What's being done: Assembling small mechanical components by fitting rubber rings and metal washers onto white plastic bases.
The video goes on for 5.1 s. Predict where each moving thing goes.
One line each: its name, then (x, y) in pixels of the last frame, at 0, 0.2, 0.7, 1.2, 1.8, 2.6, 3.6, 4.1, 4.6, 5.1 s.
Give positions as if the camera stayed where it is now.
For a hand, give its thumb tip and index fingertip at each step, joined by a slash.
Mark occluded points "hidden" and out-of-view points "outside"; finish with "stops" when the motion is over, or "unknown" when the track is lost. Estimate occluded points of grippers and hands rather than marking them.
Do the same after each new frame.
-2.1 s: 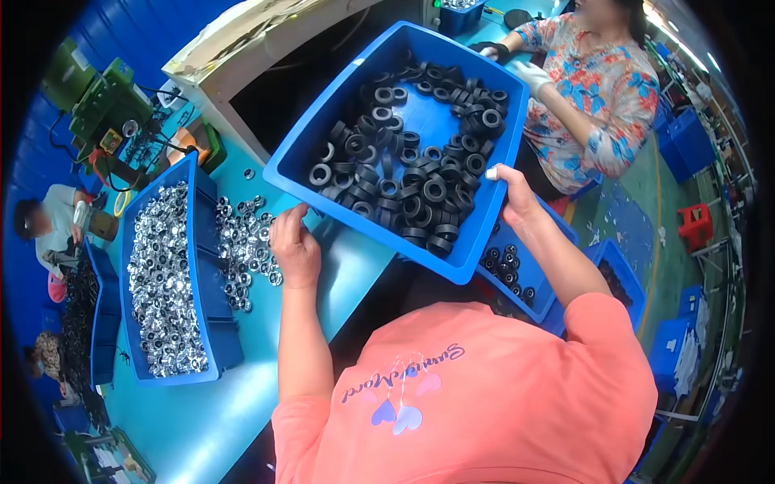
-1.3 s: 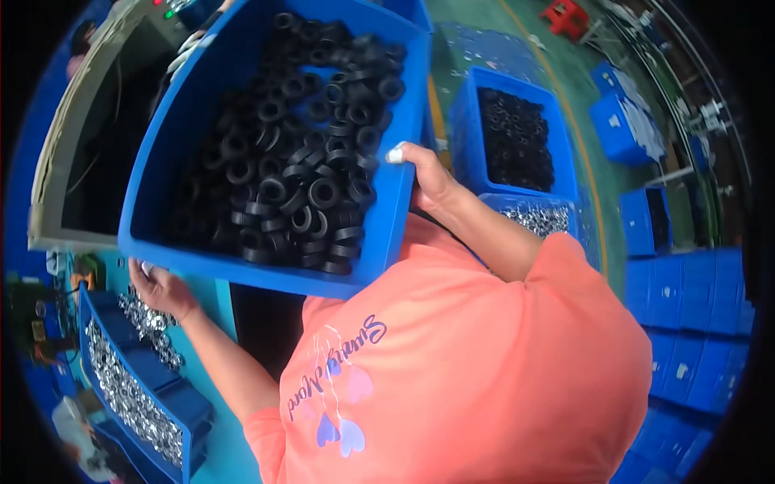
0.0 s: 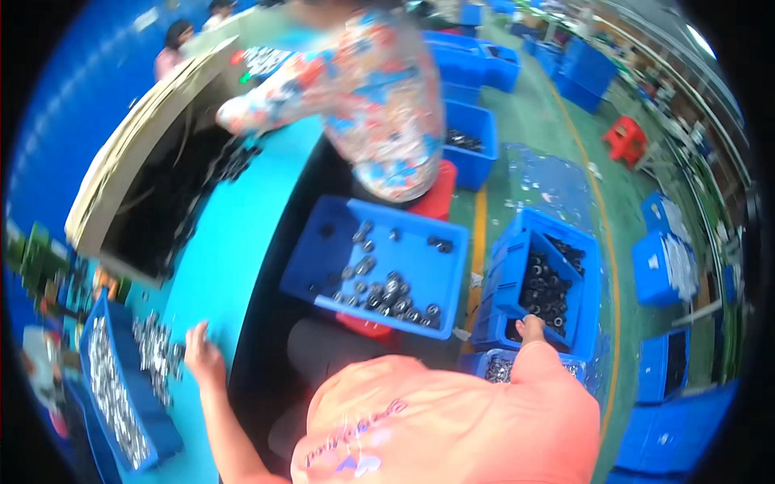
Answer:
blue bin of black rubber rings: (533, 288) (532, 289) hidden hidden (443, 236) stops
left hand: (205, 337)/(207, 319) (215, 337)/(217, 321) (229, 331)/(228, 319) (224, 331)/(225, 322) (223, 330)/(222, 319) (220, 334)/(220, 321) stops
right hand: (532, 316)/(530, 317) (531, 292)/(535, 287) (192, 282)/(176, 269) (176, 256)/(167, 240) (172, 211)/(165, 200) (174, 185)/(171, 173) (238, 176)/(237, 141) (202, 154)/(210, 136) (219, 148)/(229, 131) (197, 200)/(191, 182)

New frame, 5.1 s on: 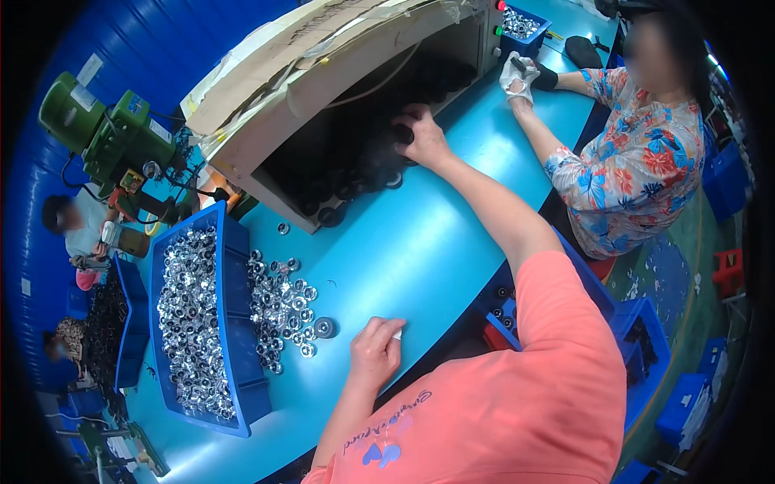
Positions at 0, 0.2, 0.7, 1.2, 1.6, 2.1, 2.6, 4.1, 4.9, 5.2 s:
small black disc: hidden hidden hidden hidden hidden (397, 178) (397, 178) (397, 178) (381, 258) (379, 232)
right hand: (397, 147)/(397, 121) (389, 117)/(390, 100) (390, 162)/(395, 126) (374, 201)/(353, 172) (373, 187)/(348, 163) (368, 101)/(366, 92) (355, 227)/(340, 209) (341, 112)/(347, 92) (372, 267)/(355, 248) (375, 238)/(369, 225)

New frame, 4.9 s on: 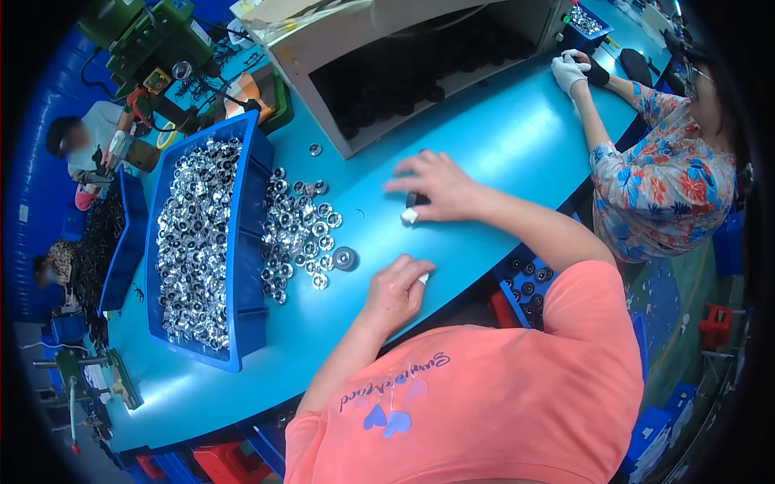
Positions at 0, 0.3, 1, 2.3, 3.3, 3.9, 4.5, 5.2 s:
small black disc: (413, 200) (414, 173) (418, 144) (537, 152) (535, 156) (529, 160) hidden hidden
left hand: (414, 278)/(429, 270) (415, 278)/(427, 269) (414, 276)/(429, 269) (409, 279)/(425, 270) (415, 278)/(427, 273) (408, 280)/(425, 271) (410, 274)/(422, 266) (426, 260)/(430, 252)
right hand: (408, 204)/(395, 180) (414, 176)/(411, 162) (421, 156)/(416, 147) (544, 165)/(541, 152) (551, 170)/(548, 160) (539, 169)/(538, 158) (522, 223)/(509, 214) (351, 112)/(342, 108)

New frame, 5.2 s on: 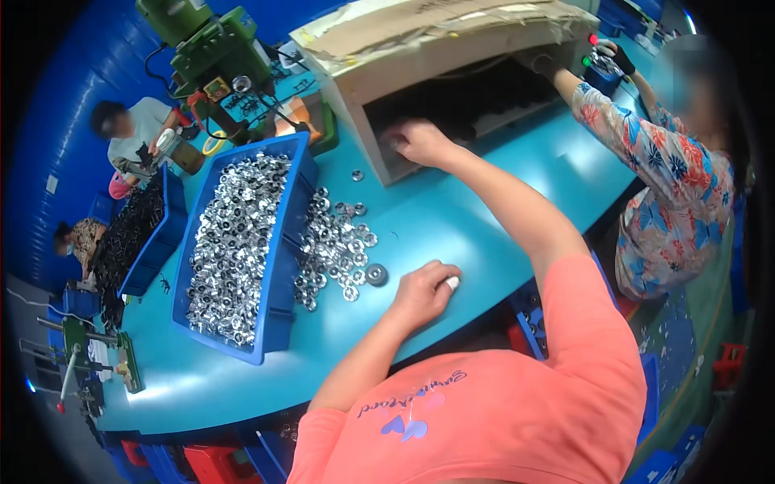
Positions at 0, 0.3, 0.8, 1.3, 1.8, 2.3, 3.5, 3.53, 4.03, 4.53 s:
black rubber ring: hidden hidden hidden hidden hidden hidden (370, 243) (369, 246) (314, 253) (326, 256)
black rubber ring: hidden hidden hidden hidden hidden hidden (400, 240) (396, 245) (403, 257) (408, 259)
left hand: (452, 283)/(456, 276) (453, 285)/(457, 277) (448, 284)/(454, 275) (449, 284)/(455, 276) (447, 283)/(454, 274) (447, 277)/(453, 270) (363, 251)/(367, 234) (360, 253)/(365, 237) (299, 257)/(316, 240) (300, 257)/(332, 238)
right hand: (394, 145)/(386, 140) (347, 99)/(350, 93) (354, 85)/(358, 80) (352, 85)/(357, 78) (344, 84)/(348, 76) (357, 100)/(359, 85) (384, 257)/(365, 232) (381, 262)/(360, 237) (389, 279)/(382, 254) (399, 277)/(387, 256)

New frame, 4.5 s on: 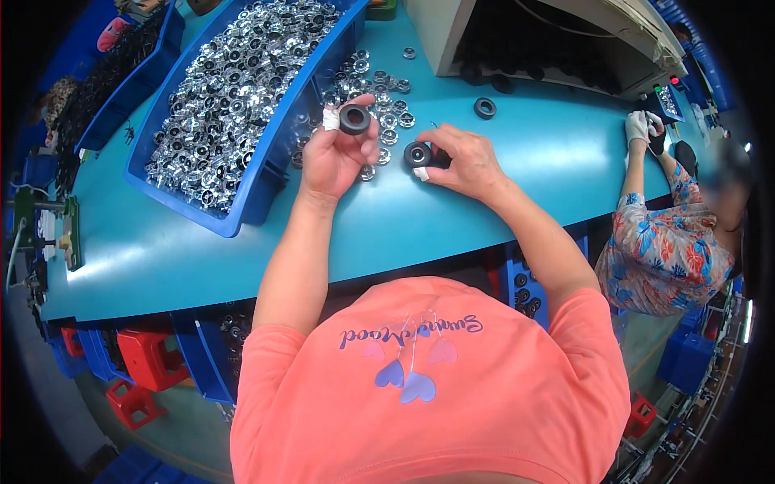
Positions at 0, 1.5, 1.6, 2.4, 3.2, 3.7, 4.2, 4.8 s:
black wheel with chrome hub: (418, 155) (391, 164) (390, 164) (395, 183) (383, 190) hidden hidden hidden
black rubber ring: (354, 119) hidden hidden (431, 134) stops
black rubber ring: (441, 157) (402, 197) (402, 197) (402, 197) (402, 197) (402, 197) (401, 192) (346, 190)
left hand: (324, 108)/(370, 100) (374, 164)/(387, 167) (374, 165)/(388, 167) (382, 187)/(387, 173) (398, 215)/(379, 172) (248, 352)/(229, 333) (367, 230)/(362, 206) (343, 200)/(339, 164)
right hand: (426, 172)/(423, 144) (406, 173)/(397, 153) (407, 172)/(395, 153) (414, 183)/(394, 169) (401, 188)/(386, 190) (452, 147)/(442, 136) (409, 210)/(401, 175) (377, 172)/(367, 152)

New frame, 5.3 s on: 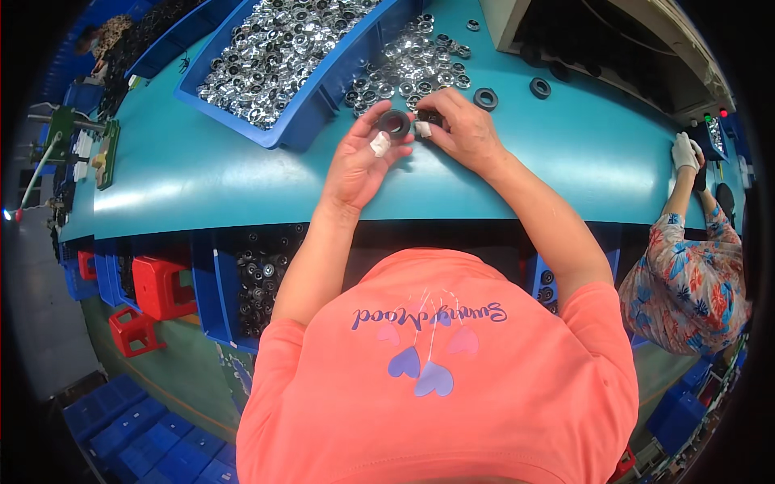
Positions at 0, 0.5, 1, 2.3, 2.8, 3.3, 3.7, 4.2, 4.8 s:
black rubber ring: (394, 125) (401, 135) (400, 136) (406, 130) (403, 133) (399, 133) (387, 128) (410, 129) (389, 126)
chrome wheel hub: (426, 117) (430, 113) (426, 113) (413, 135) (411, 135) (406, 134) (432, 119) (440, 130) (428, 128)
left hand: (386, 137)/(387, 104) (415, 154)/(398, 117) (411, 153)/(398, 118) (411, 150)/(401, 117) (411, 150)/(403, 115) (403, 147)/(401, 115) (396, 142)/(392, 128) (404, 144)/(408, 138) (376, 134)/(385, 127)
right hand: (425, 130)/(424, 109) (431, 124)/(425, 107) (432, 130)/(421, 108) (419, 144)/(414, 125) (417, 143)/(410, 123) (416, 142)/(412, 124) (435, 119)/(418, 111) (412, 141)/(418, 140) (421, 147)/(405, 123)

